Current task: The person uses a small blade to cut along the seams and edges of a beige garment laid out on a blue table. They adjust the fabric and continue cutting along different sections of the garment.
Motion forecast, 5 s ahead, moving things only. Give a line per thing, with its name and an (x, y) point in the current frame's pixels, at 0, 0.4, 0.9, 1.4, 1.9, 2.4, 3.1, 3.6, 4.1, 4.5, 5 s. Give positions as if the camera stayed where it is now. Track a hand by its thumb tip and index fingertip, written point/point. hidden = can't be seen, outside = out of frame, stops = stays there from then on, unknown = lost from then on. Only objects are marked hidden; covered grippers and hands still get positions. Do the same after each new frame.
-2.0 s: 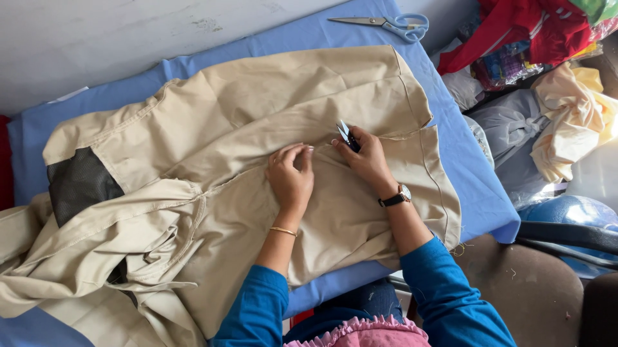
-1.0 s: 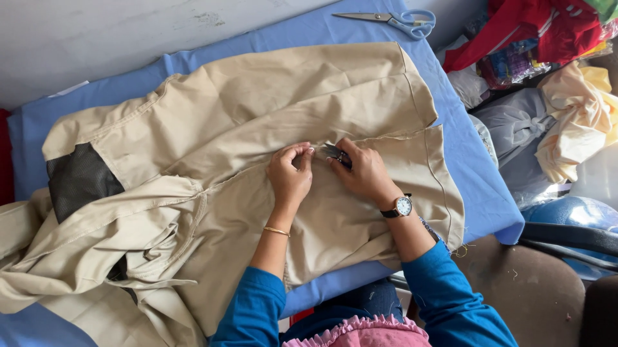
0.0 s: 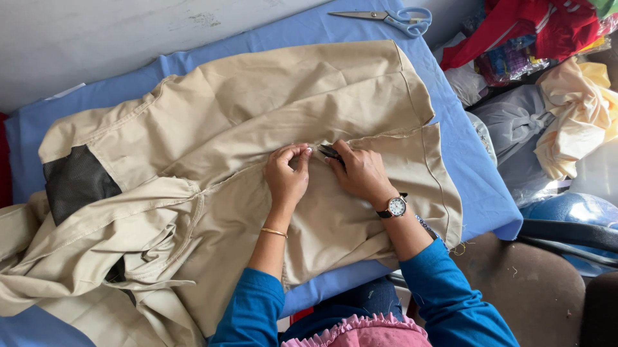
left hand: (310, 150)/(307, 151) (310, 150)/(307, 152) (311, 151)/(307, 153) (307, 149)/(306, 152) (305, 151)/(305, 152) (309, 153)/(310, 144) (308, 148)/(298, 140) stops

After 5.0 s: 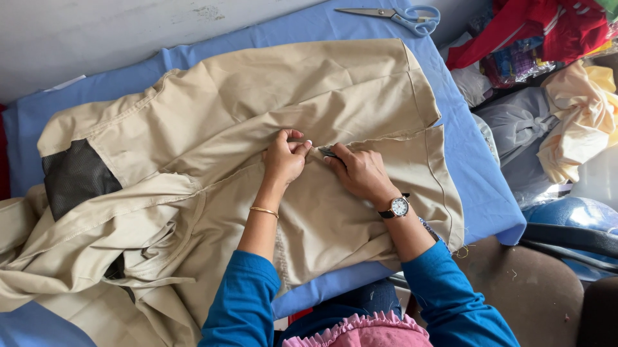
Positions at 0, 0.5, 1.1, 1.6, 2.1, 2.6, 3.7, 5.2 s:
beige garment: (247, 169) (247, 168) (247, 169) (246, 169) (246, 169) (249, 168) (248, 169) (232, 187)
small black thread snips: (328, 153) (326, 156) (325, 155) (322, 155) (322, 156) (349, 133) (324, 164) (302, 167)
left hand: (309, 145)/(301, 139) (308, 145)/(300, 139) (310, 145)/(301, 139) (310, 145)/(302, 139) (310, 146)/(302, 138) (320, 157)/(311, 141) (308, 154)/(306, 150) outside
right hand: (329, 161)/(335, 156) (324, 164)/(332, 158) (324, 164)/(331, 157) (322, 165)/(329, 159) (322, 165)/(328, 159) (344, 139)/(345, 142) (319, 164)/(316, 149) (289, 177)/(295, 165)

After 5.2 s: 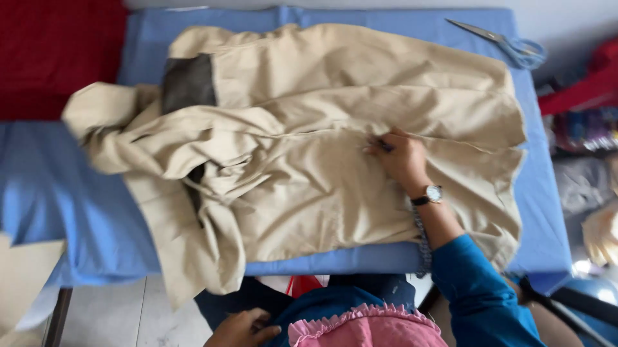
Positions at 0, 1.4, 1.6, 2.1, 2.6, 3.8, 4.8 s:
beige garment: (309, 143) (315, 156) (313, 158) (294, 163) (288, 163) (306, 156) (314, 152)
small black thread snips: (382, 145) (235, 145) (249, 121) (231, 144) (242, 146) (253, 165) (273, 156)
left hand: (280, 332)/(271, 319) (241, 198)/(238, 198) (238, 205)/(235, 207) (207, 278)/(216, 276) outside (200, 190)/(200, 185) (226, 175)/(227, 175)
right hand: (367, 149)/(376, 141) (229, 155)/(222, 138) (239, 133)/(241, 129) (203, 158)/(204, 134) (219, 156)/(231, 162) (236, 175)/(253, 157) (257, 161)/(262, 158)

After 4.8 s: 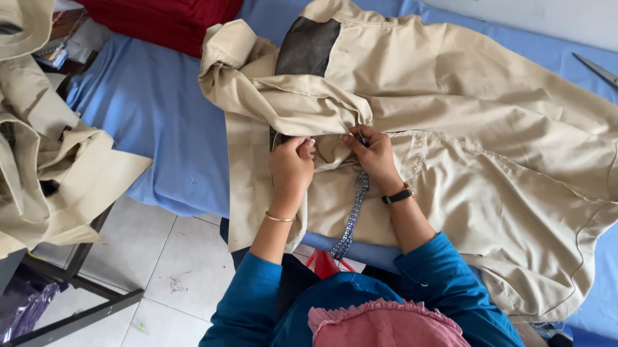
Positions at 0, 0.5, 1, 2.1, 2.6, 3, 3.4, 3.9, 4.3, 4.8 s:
small black thread snips: (360, 137) (366, 133) (364, 140) (353, 169) (336, 286) (358, 184) (358, 189) (333, 288) (338, 172) (360, 159)
left hand: (311, 141)/(311, 142) (319, 137)/(320, 148) (344, 136)/(327, 150) unknown
right hand: (343, 138)/(349, 136) (350, 132)/(352, 134) (342, 142)/(349, 142) (334, 172)/(352, 170) (316, 293)/(338, 292) (345, 185)/(341, 164) (339, 189)/(340, 181) (312, 295)/(334, 292) (328, 173)/(330, 159) (342, 159)/(346, 158)

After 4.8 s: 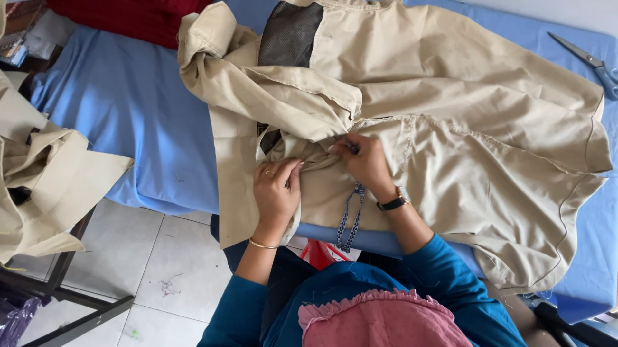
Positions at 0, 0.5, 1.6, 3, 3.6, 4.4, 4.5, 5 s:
small black thread snips: (351, 146) (344, 267) (483, 261) outside outside (398, 158) (368, 140) (350, 143)
left hand: (298, 163)/(301, 160) (239, 216)/(237, 215) (275, 125)/(272, 134) (247, 145)/(220, 128) (298, 86)/(296, 91) (340, 143)/(337, 130) (334, 137)/(332, 132) (325, 130)/(320, 133)
right hand: (333, 147)/(337, 145) (331, 272)/(339, 279) (464, 257)/(464, 256) (592, 227)/(600, 230) (613, 221)/outside (385, 160)/(388, 153) (358, 141)/(361, 141) (342, 150)/(348, 142)

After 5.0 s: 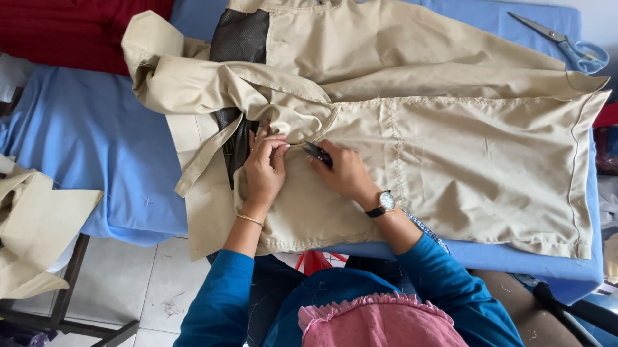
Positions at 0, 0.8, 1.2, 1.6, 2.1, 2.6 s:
small black thread snips: (318, 153) (305, 151) (298, 155) (298, 154) (297, 154) (332, 135)
left hand: (289, 144)/(285, 148) (288, 147)/(285, 152) (288, 147)/(283, 151) (283, 145)/(280, 150) (285, 147)/(283, 154) (233, 309)/(229, 322)
right hand: (309, 162)/(316, 153) (302, 161)/(314, 156) (297, 166)/(308, 160) (299, 165)/(309, 159) (300, 162)/(309, 161) (319, 137)/(327, 125)

